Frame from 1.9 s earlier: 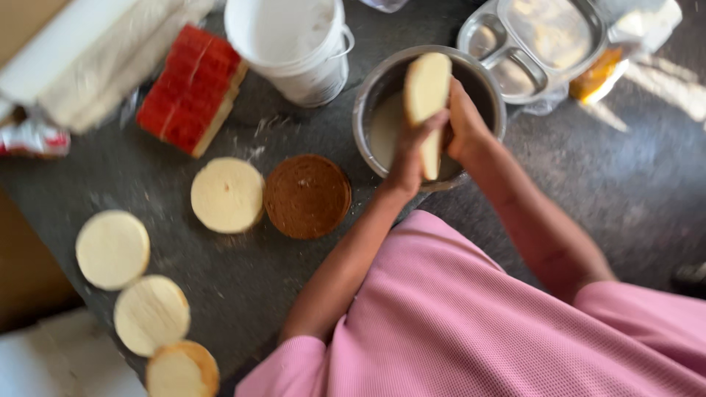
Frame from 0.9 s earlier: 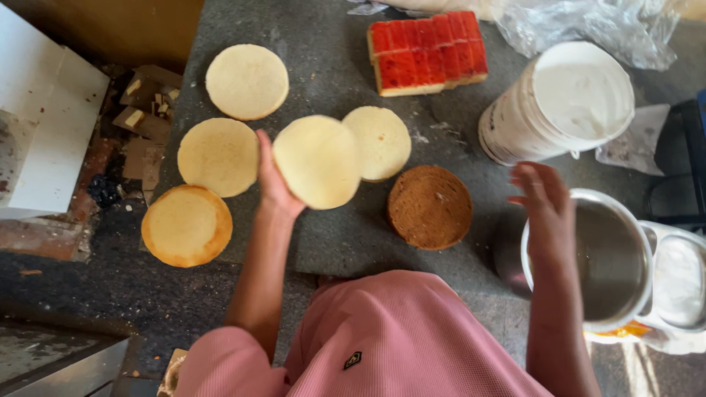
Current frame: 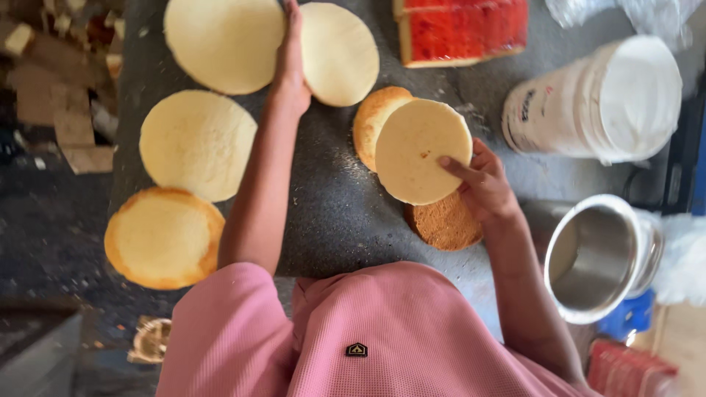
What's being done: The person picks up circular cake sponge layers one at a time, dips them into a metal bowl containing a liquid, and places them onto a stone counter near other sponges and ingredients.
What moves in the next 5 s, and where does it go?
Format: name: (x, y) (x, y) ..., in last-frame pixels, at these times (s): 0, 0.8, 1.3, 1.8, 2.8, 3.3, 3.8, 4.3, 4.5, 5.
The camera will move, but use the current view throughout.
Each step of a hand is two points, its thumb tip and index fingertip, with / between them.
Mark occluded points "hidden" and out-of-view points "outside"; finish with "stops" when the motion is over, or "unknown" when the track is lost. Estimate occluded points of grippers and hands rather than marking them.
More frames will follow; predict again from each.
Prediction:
pale round sponge layer: (336, 55) (319, 51) stops
pale round sponge layer with a brown speck: (424, 151) (591, 247) (523, 233) (639, 274) (532, 243) (630, 248) (644, 273) (636, 287) (648, 285) (629, 271)
left hand: (284, 11)/(296, 9) (395, 142)/(377, 125) (561, 222)/(548, 196) (656, 247)/(656, 275) (621, 204)/(605, 200) (620, 237)/(611, 262) outside (705, 290)/(695, 259) outside outside
right hand: (446, 160)/(449, 139) (632, 252)/(627, 233) (549, 232)/(556, 216) (662, 314)/(667, 297) (561, 246)/(545, 230) (649, 281)/(658, 259) outside/(697, 298) outside outside (695, 285)/(661, 263)

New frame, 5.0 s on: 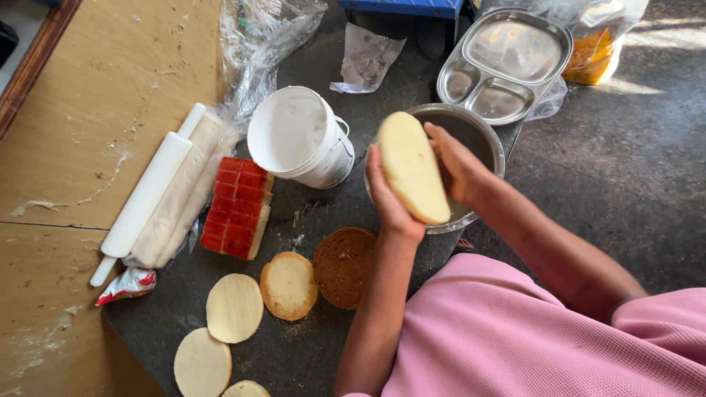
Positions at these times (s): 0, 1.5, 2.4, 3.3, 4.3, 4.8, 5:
pale round sponge layer with a brown speck: (413, 167) (430, 143) (282, 363) (271, 359) stops
golden-edged round sponge layer: (289, 286) (289, 286) (289, 286) (283, 276) (379, 199) (415, 185) (413, 184)
left hand: (367, 152)/(401, 131) (445, 190)/(396, 144) (222, 395)/(247, 364) (281, 286)/(252, 314) (330, 226)/(310, 218) (307, 249)/(297, 243) (317, 252)/(308, 245)
right hand: (429, 122)/(408, 141) (426, 124)/(408, 135) (375, 148)/(383, 145) (417, 143)/(425, 134) (387, 191)/(378, 178) (406, 177)/(409, 163) (401, 179)/(398, 161)

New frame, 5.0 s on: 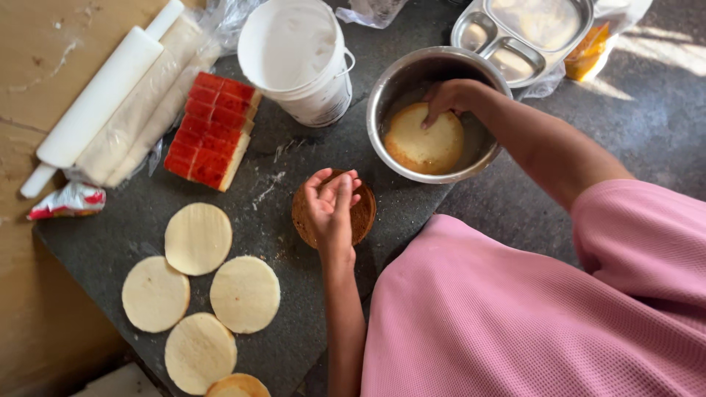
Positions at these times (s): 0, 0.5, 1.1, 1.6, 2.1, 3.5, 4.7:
golden-edged round sponge layer: (425, 138) (423, 113) (454, 128) (438, 137) (452, 66) (423, 129) (485, 91)
left hand: (345, 177)/(332, 169) (363, 124)/(409, 113) (329, 104)/(354, 99) (372, 129)/(378, 131) (395, 115)/(435, 114) (365, 102)/(416, 78) (492, 65)/(466, 34)
right hand: (424, 128)/(422, 109) (435, 141)/(437, 106) (470, 116)/(451, 99) (436, 123)/(422, 113) (464, 82)/(458, 58) (412, 105)/(432, 125) (520, 53)/(482, 40)

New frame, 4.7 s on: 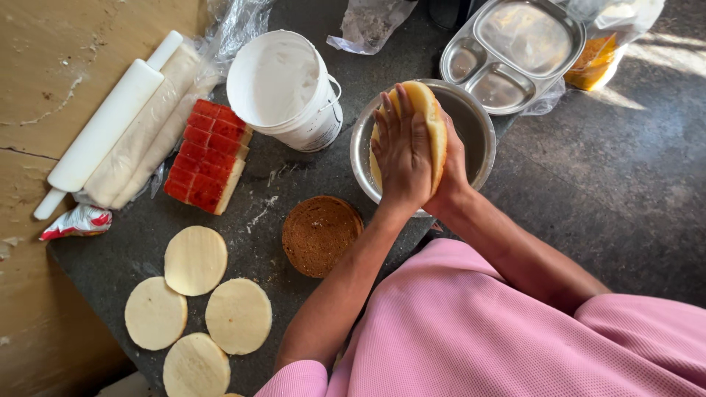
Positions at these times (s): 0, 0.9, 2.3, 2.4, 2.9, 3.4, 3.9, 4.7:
golden-edged round sponge layer: (426, 135) (356, 170) (354, 201) (363, 200) (360, 187) (375, 172) (355, 159) (361, 158)
left hand: (416, 119)/(396, 86) (307, 162)/(346, 136) (306, 185)/(345, 165) (315, 181)/(356, 163) (312, 166)/(358, 148) (315, 156)/(346, 139) (345, 184)/(313, 142) (373, 185)/(379, 160)
right hand: (442, 105)/(408, 93) (368, 144)/(358, 144) (308, 165)/(333, 177) (301, 166)/(326, 180) (322, 207)/(355, 215) (387, 131)/(373, 144) (380, 87)/(372, 113) (367, 84)/(365, 111)

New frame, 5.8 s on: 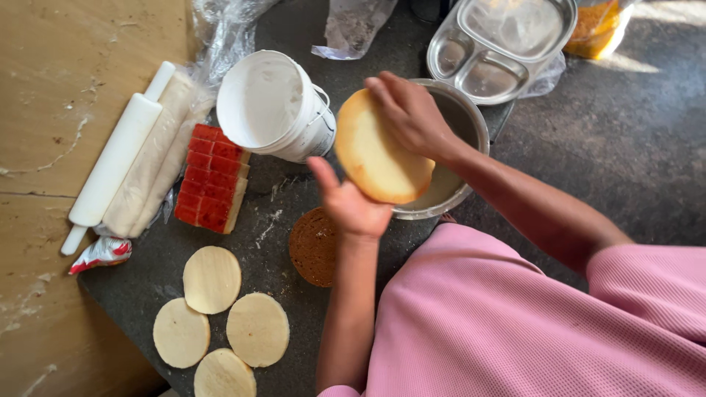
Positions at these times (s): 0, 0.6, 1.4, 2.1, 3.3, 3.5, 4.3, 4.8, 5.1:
golden-edged round sponge layer: (382, 148) (409, 156) (394, 145) (373, 146) (311, 361) (315, 379) (315, 351) (312, 349) (315, 356)
left hand: (318, 166)/(370, 130) (424, 171)/(381, 126) (370, 160)/(392, 132) (314, 172)/(345, 133) (294, 387)/(290, 385) outside (313, 389)/(321, 387) (309, 386)/(313, 382) (307, 391)/(310, 385)
right hand: (379, 82)/(380, 90) (397, 117)/(396, 134) (391, 100)/(376, 112) (381, 90)/(373, 92) (325, 130)/(326, 118) (323, 130)/(324, 119) (313, 132)/(317, 126) (259, 285)/(257, 282) (259, 286)/(262, 284)

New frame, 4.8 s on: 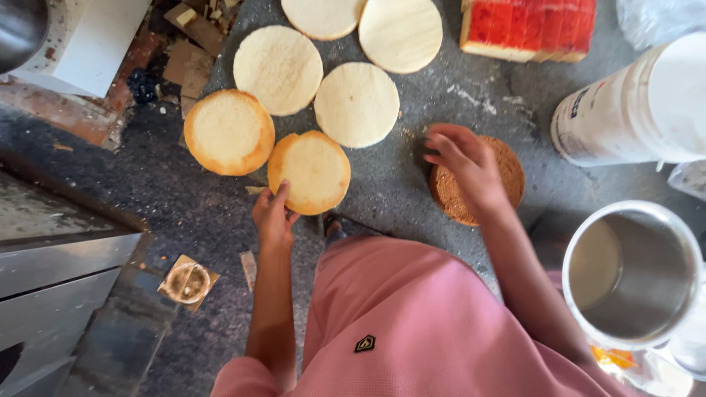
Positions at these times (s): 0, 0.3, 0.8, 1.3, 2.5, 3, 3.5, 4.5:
pale round sponge layer with a brown speck: (356, 105) (350, 111) (348, 114) (356, 111) (373, 114) stops
golden-edged round sponge layer: (310, 172) (305, 180) (303, 184) (306, 183) (322, 175) stops
brown chocolate sponge layer: (479, 180) (479, 180) (479, 180) (479, 180) (501, 193) (564, 227) outside (626, 289)
left hand: (284, 183)/(281, 182) (282, 184)/(280, 182) (277, 187)/(278, 187) (284, 185)/(283, 183) (483, 202)/(457, 164) (535, 215)/(516, 185) (690, 265)/(675, 218) (599, 230)/(585, 221)
right hand: (444, 142)/(438, 133) (391, 110)/(390, 110) (373, 106)/(371, 105) (371, 103)/(370, 91) outside outside outside (639, 290)/(645, 281)

